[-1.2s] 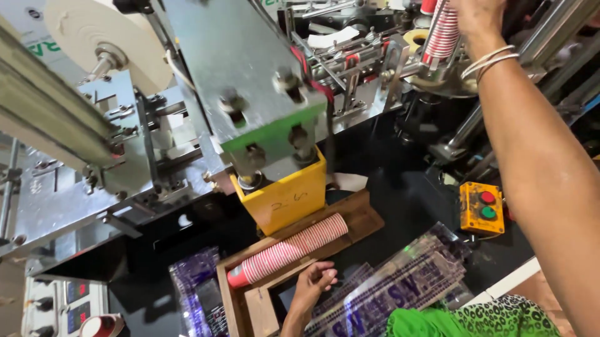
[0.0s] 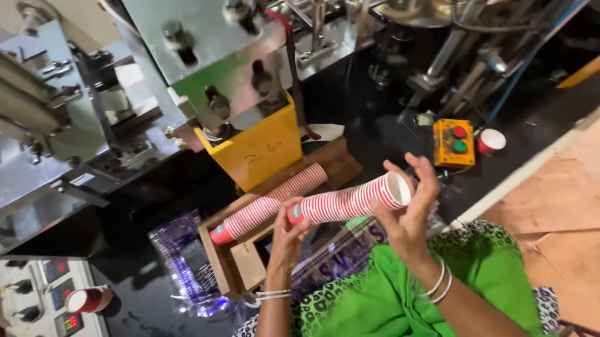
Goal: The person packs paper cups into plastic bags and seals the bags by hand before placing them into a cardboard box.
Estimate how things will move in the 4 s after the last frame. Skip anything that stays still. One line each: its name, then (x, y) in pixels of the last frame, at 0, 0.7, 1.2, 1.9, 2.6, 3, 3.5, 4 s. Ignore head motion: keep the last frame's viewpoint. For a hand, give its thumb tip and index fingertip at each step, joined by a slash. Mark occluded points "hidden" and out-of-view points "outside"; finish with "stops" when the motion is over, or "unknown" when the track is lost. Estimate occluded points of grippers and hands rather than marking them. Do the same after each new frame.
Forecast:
long stack of red paper cups: (349, 199) (323, 237) (330, 241) (333, 242) (331, 227) (334, 231) (330, 234) (338, 233)
short stack of red paper cups: hidden hidden hidden hidden (384, 177) (376, 178) (356, 207) (361, 204)
left hand: (309, 222)/(300, 201) (333, 239)/(324, 212) (334, 249)/(333, 212) (343, 249)/(334, 218) (338, 245)/(330, 212) (343, 248)/(336, 214) stops
right hand: (373, 208)/(404, 170) (350, 238)/(348, 228) (333, 256)/(326, 209) (348, 227)/(340, 198) (393, 187)/(391, 154) (376, 184)/(384, 158) (345, 222)/(358, 194) (342, 215)/(360, 190)

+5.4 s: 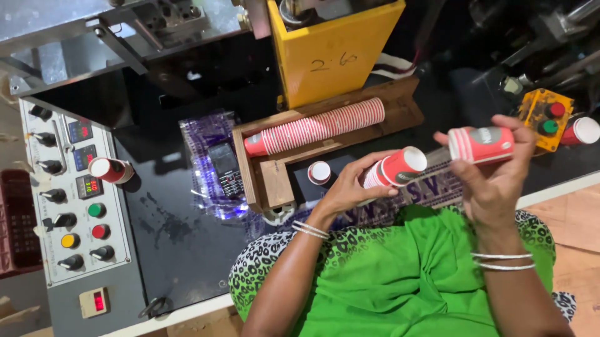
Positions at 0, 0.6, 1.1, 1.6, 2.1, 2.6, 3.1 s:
short stack of red paper cups: (481, 145) (423, 162) (502, 141) (464, 156) (533, 146) (506, 119) (467, 131)
left hand: (395, 196)/(398, 153) (396, 197)/(398, 159) (395, 196)/(398, 161) (394, 200)/(398, 166) (399, 201)/(399, 168) (396, 198)/(396, 162) (396, 198)/(398, 167)
right hand: (439, 165)/(482, 127) (411, 174)/(443, 147) (462, 156)/(513, 124) (436, 169)/(481, 134) (509, 161)/(582, 125) (460, 134)/(526, 100) (461, 140)/(464, 119)

